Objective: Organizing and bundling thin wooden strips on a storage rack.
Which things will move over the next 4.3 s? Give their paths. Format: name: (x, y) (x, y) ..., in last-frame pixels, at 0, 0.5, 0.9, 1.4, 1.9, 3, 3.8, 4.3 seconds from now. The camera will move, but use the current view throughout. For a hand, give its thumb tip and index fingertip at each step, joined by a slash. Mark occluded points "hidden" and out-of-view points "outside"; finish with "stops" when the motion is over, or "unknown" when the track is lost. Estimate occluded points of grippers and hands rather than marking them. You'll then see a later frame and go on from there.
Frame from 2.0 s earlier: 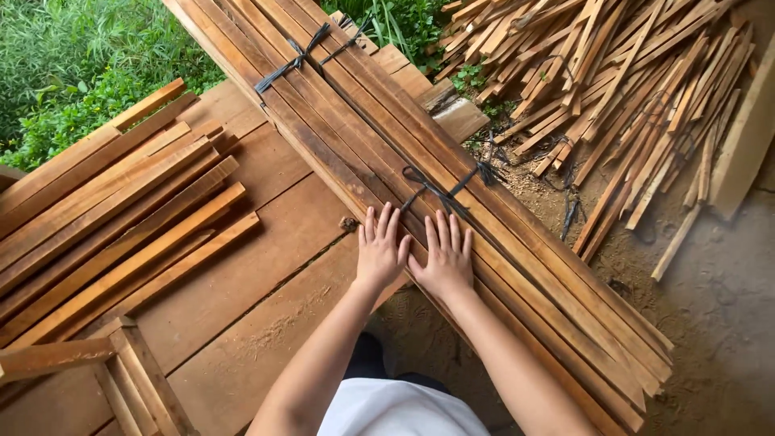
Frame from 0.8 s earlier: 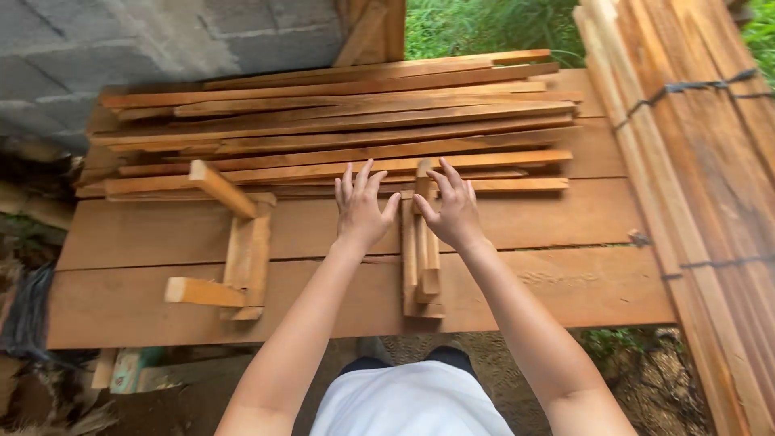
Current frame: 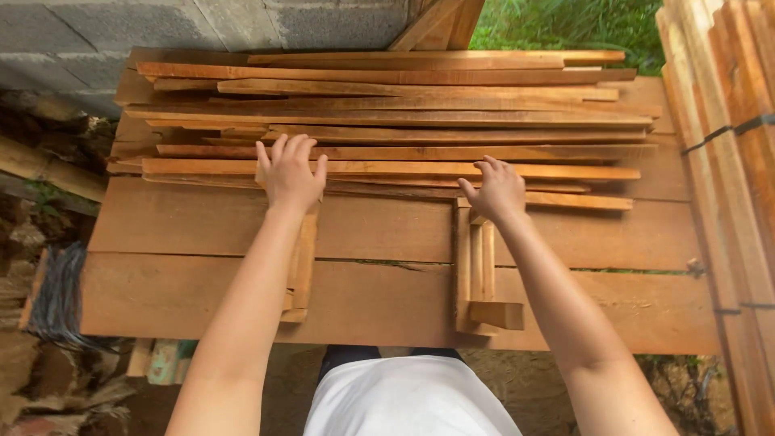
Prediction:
orange wooden strip with dark knots: (406, 153) (406, 153) (406, 153) (406, 153) (406, 153) (393, 230) (386, 243) (386, 258)
left hand: (325, 158)/(315, 144) (292, 147)/(291, 149) (293, 152)/(290, 150) (364, 170)/(356, 151) (363, 180)/(354, 156) (356, 240)/(348, 231) (356, 251)/(358, 236) (366, 263)/(359, 250)
right hand: (461, 183)/(477, 165) (461, 180)/(477, 169) (465, 181)/(479, 168) (425, 174)/(442, 159) (431, 170)/(441, 151) (432, 243)/(432, 217) (413, 251)/(417, 234) (405, 261)/(419, 258)

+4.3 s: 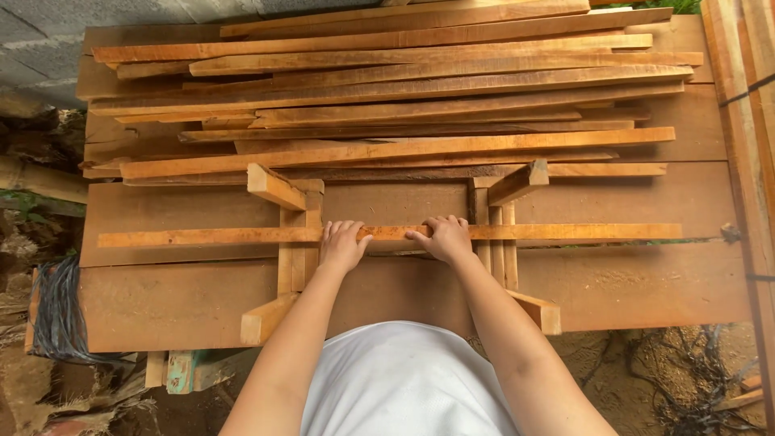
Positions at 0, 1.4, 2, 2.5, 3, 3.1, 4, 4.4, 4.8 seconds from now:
orange wooden strip with dark knots: (390, 233) (378, 276) (378, 276) (382, 273) (385, 276) (384, 276) (385, 282) stops
orange wooden strip with reddish side: (398, 150) (398, 150) (398, 150) (398, 150) (398, 150) (398, 150) (398, 150) (392, 159) (385, 99)
left hand: (369, 239)/(361, 226) (353, 285)/(350, 267) (354, 286)/(348, 266) (355, 286)/(350, 269) (352, 285)/(348, 268) (351, 284)/(348, 269) (366, 204)/(361, 195) (339, 172)/(336, 161) (326, 117)/(321, 89)
right hand: (410, 234)/(424, 230) (400, 279)/(412, 270) (400, 278)/(412, 269) (403, 283)/(418, 269) (406, 284)/(412, 268) (405, 283)/(413, 268) (404, 198)/(414, 187) (419, 166)/(421, 147) (431, 114)/(440, 81)

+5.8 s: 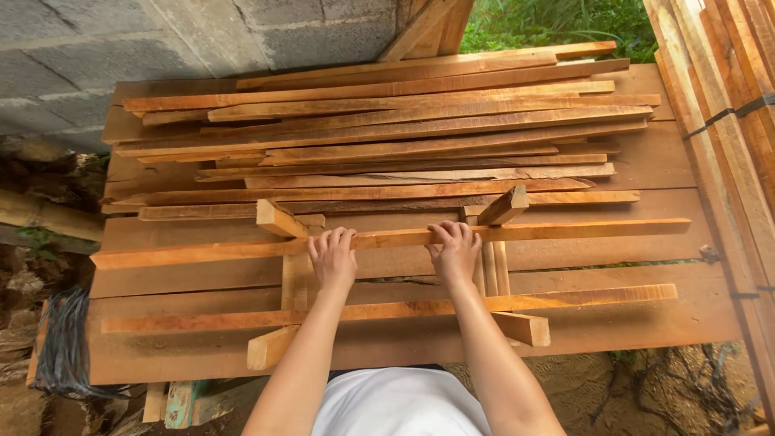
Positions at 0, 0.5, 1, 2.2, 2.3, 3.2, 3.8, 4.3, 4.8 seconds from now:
orange wooden strip with reddish side: (395, 239) (397, 247) (399, 291) (405, 296) (405, 298) (411, 296) stops
dark brown rough wooden strip: (385, 130) (385, 130) (385, 130) (385, 130) (385, 130) (385, 130) (385, 130) (385, 130) (398, 150)
left hand: (353, 253)/(354, 233) (359, 260)/(354, 244) (357, 306)/(348, 284) (376, 313)/(362, 289) (377, 310)/(361, 288) (363, 228)/(352, 205) (355, 229)/(350, 207) (359, 160)/(350, 142) (362, 175)/(349, 153)
right hand: (426, 248)/(430, 228) (416, 250)/(422, 239) (417, 292)/(420, 282) (412, 294)/(425, 288) (415, 292)/(425, 290) (415, 228)/(422, 197) (426, 228)/(427, 200) (416, 154)/(434, 126) (427, 166)/(432, 147)

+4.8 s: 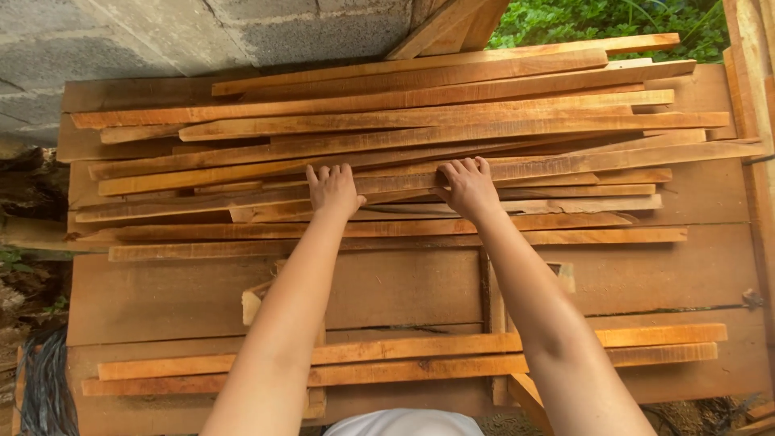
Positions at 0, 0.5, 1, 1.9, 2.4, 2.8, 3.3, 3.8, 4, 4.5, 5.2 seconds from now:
orange wooden strip with reddish side: (414, 348) (414, 348) (414, 348) (414, 348) (414, 348) (414, 348) (414, 348) (418, 362) (420, 361) (419, 346) (425, 388)
dark brown rough wooden strip: (406, 182) (419, 257) (401, 331) (409, 295) (403, 333) (408, 335) (410, 332) (410, 318) stops
left hand: (360, 199)/(344, 171) (373, 258)/(361, 224) (376, 332)/(366, 304) (385, 301)/(384, 280) (390, 342)/(383, 312) (383, 393)/(380, 353) (378, 380)/(380, 351) (381, 384)/(380, 355) (380, 383)/(380, 354) (377, 384)/(380, 360) (388, 385)/(379, 340)
right hand: (437, 191)/(443, 168) (476, 249)/(483, 216) (466, 335)/(462, 300) (434, 298)/(444, 280) (432, 330)/(444, 316) (423, 339)/(437, 316) (421, 337)/(433, 317) (420, 345)/(427, 335) (414, 360)/(430, 335) (427, 341)/(437, 324) (415, 386)/(430, 349)

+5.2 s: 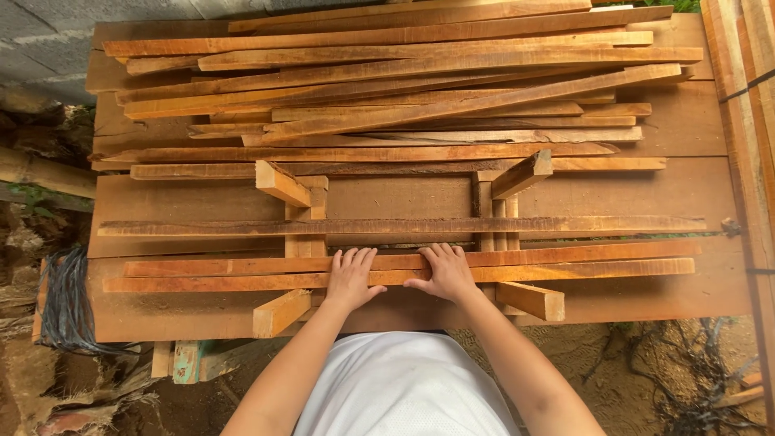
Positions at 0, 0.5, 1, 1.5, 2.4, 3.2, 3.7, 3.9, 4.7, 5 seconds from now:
orange wooden strip with dark knots: (400, 277) (396, 262) (398, 263) (397, 254) (400, 244) (400, 244) (396, 247) stops
orange wooden strip with reddish side: (411, 262) (407, 249) (410, 246) (412, 233) (412, 233) (412, 233) (407, 233) stops
dark brown rough wooden strip: (402, 225) (402, 225) (402, 224) (405, 219) (408, 272) (398, 272) (395, 271) stops
left hand: (382, 289)/(373, 250) (379, 274)/(372, 237) (384, 273)/(373, 238) (386, 265)/(374, 250) (377, 285)/(376, 262) (370, 288)/(368, 268) (367, 246)/(349, 223) (367, 275)/(346, 236) (348, 281)/(343, 231) (347, 281)/(343, 231)
right hand: (405, 283)/(420, 253) (407, 274)/(420, 239) (413, 240)/(421, 224) (411, 229)/(417, 209) (409, 284)/(415, 265) (405, 284)/(411, 268) (416, 244)/(429, 225) (412, 257)/(426, 233) (424, 281)/(425, 227) (426, 280)/(427, 226)

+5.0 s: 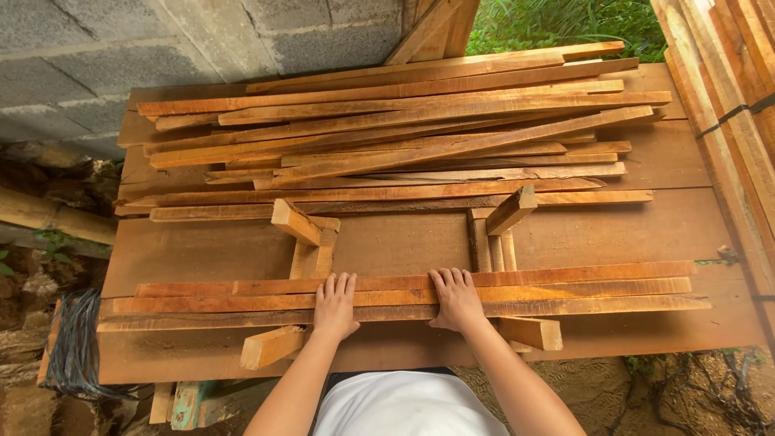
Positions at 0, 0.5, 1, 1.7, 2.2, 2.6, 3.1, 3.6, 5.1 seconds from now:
dark brown rough wooden strip: (402, 312) (402, 319) (397, 319) (395, 317) (397, 319) (408, 302) (408, 269) stops
wooden strip with tapered ends: (362, 193) (362, 193) (362, 193) (362, 193) (362, 193) (362, 193) (362, 193) (362, 193) (391, 195)
left hand: (354, 327)/(351, 277) (353, 331)/(352, 281) (348, 310)/(354, 279) (346, 310)/(354, 278) (349, 314)/(357, 279) (350, 321)/(364, 282) (377, 275)/(376, 261) (380, 238)/(375, 225) (388, 207)/(389, 190)
right hand: (433, 326)/(433, 271) (432, 333)/(433, 278) (440, 330)/(430, 284) (414, 330)/(427, 277) (441, 330)/(424, 285) (449, 308)/(424, 291) (428, 279)/(434, 262) (429, 225)/(438, 209) (426, 210)/(432, 190)

